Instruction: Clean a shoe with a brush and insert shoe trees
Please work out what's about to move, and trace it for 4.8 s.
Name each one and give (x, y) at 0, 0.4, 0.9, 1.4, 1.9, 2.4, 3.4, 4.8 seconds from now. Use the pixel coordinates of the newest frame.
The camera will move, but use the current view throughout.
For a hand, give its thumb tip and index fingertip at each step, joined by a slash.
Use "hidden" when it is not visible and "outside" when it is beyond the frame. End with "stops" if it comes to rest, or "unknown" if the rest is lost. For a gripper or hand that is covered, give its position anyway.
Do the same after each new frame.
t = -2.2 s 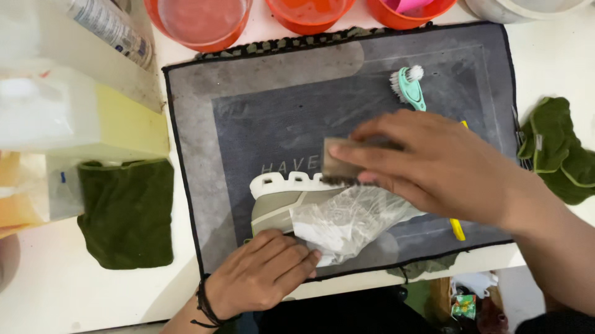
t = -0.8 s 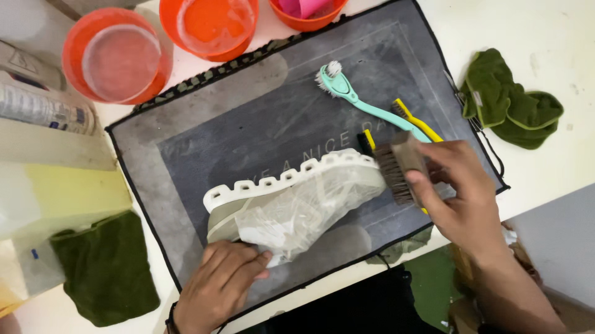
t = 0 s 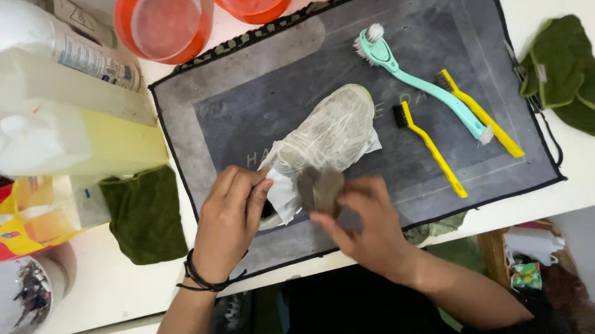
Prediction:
grey-white sneaker: (314, 153) (318, 151) (302, 153) (271, 148) (255, 164) (266, 157) stops
wooden block brush: (321, 190) (292, 229) (375, 158) (419, 154) (413, 141) (418, 143) stops
white tissue sheet: hidden hidden hidden hidden hidden outside hidden (348, 284)
left hand: (270, 192)/(265, 192) (268, 192)/(267, 185) (265, 197)/(246, 166) (242, 195)/(214, 199) (341, 184)/(312, 177) outside unknown
right hand: (313, 229)/(335, 210) (291, 250)/(306, 245) (366, 163)/(390, 165) (400, 162)/(419, 155) (419, 138)/(414, 126) (478, 146)/(470, 142) (324, 167)/(325, 156) (391, 303)/(371, 292)

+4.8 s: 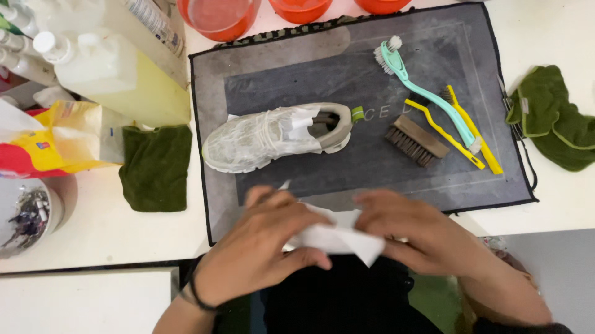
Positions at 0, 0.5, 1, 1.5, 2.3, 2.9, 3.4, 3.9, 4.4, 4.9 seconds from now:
grey-white sneaker: (277, 137) (277, 137) (266, 129) (262, 136) (275, 134) (266, 128) (274, 181) (284, 163) (283, 151) (287, 155)
wooden block brush: (416, 141) (416, 141) (416, 141) (416, 141) (387, 150) (398, 63) (374, 86) (350, 110) (326, 133) (308, 147)
white tissue sheet: (337, 237) (336, 151) (349, 125) (350, 126) (329, 158) (335, 154) (322, 140) (323, 122) (317, 101) (320, 102)
left hand: (330, 262)/(330, 229) (297, 129)/(288, 129) (308, 144)/(311, 128) (321, 159)/(303, 145) (319, 141)/(321, 124) (316, 125)/(319, 128) (276, 134)/(283, 133) (309, 118)/(292, 114) (290, 118)/(288, 116) (288, 121)/(281, 118)
right hand: (372, 248)/(356, 244) (369, 107)/(381, 109) (318, 174)/(315, 142) (331, 168)/(316, 146) (364, 152)/(348, 134) (401, 81)/(391, 59) unknown

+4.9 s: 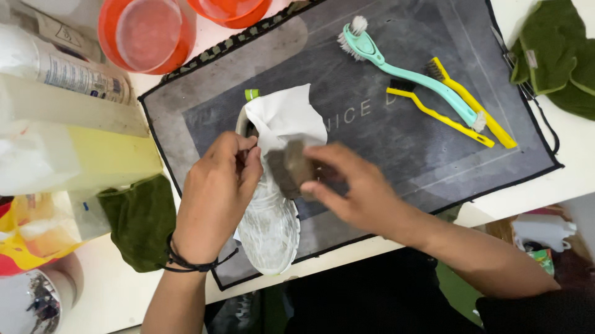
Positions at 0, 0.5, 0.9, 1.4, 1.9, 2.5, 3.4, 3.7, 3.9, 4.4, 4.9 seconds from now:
grey-white sneaker: (268, 195) (264, 190) (250, 193) (247, 193) (244, 195) (247, 192) (253, 195) (261, 197) (265, 193) (267, 191) (307, 196)
wooden block brush: (292, 169) (292, 137) (281, 172) (256, 131) (233, 112) (264, 100) (267, 164) (264, 140) (283, 138) (313, 117) (358, 181)
white tissue sheet: (288, 125) (264, 120) (252, 118) (230, 124) (230, 142) (238, 135) (247, 126) (257, 118) (259, 119) (277, 138) (323, 189)
left hand: (258, 161)/(248, 160) (238, 160)/(228, 155) (212, 157)/(205, 148) (205, 155)/(201, 151) (206, 158)/(198, 152) (210, 158)/(201, 152) (218, 158)/(211, 154) (239, 155)/(233, 162) (251, 156)/(242, 162) (257, 166)/(255, 156) (303, 208)/(310, 196)
right hand: (309, 194)/(306, 159) (296, 160)/(299, 119) (285, 193)/(297, 154) (261, 139)/(259, 99) (238, 126)/(219, 89) (263, 105)/(256, 79) (280, 194)/(285, 158) (278, 160)/(257, 135) (290, 158)/(270, 139) (319, 136)/(318, 92) (357, 200)/(379, 161)

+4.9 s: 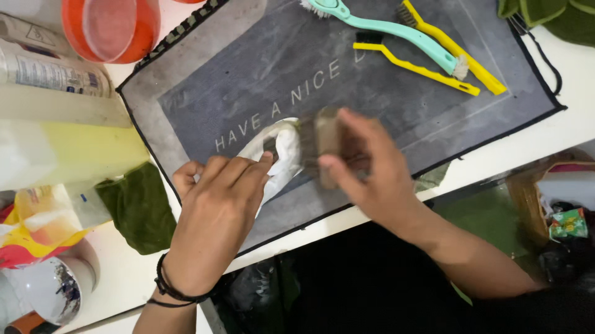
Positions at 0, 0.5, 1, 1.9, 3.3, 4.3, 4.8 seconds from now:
grey-white sneaker: (271, 167) (271, 174) (243, 133) (241, 109) (241, 106) (236, 114) (236, 114)
wooden block brush: (321, 147) (323, 145) (388, 107) (373, 122) (237, 150) (413, 61) (381, 79)
white tissue sheet: (284, 158) (289, 152) (228, 107) hidden hidden hidden hidden
white tissue sheet: hidden hidden outside outside outside outside (85, 250)
left hand: (264, 179)/(270, 167) (268, 182)/(269, 166) (181, 118)/(209, 134) (195, 144)/(192, 142) (192, 137)/(189, 143) outside unknown
right hand: (323, 167)/(340, 122) (329, 155)/(336, 115) (399, 115)/(416, 73) (386, 122)/(399, 88) (236, 168)/(268, 161) (440, 49)/(453, 66) (466, 86)/(462, 62)

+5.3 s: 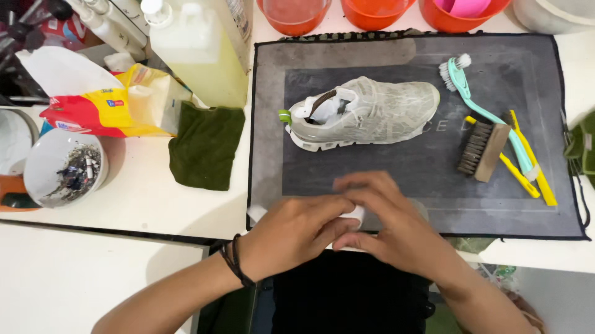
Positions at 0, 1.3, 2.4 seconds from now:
white tissue sheet: (351, 217) (312, 119) (308, 124)
left hand: (351, 229)/(347, 225) (294, 88)/(288, 88) (297, 144)/(302, 108)
right hand: (339, 254)/(342, 201) (296, 159)/(316, 122) (302, 151)/(313, 135)

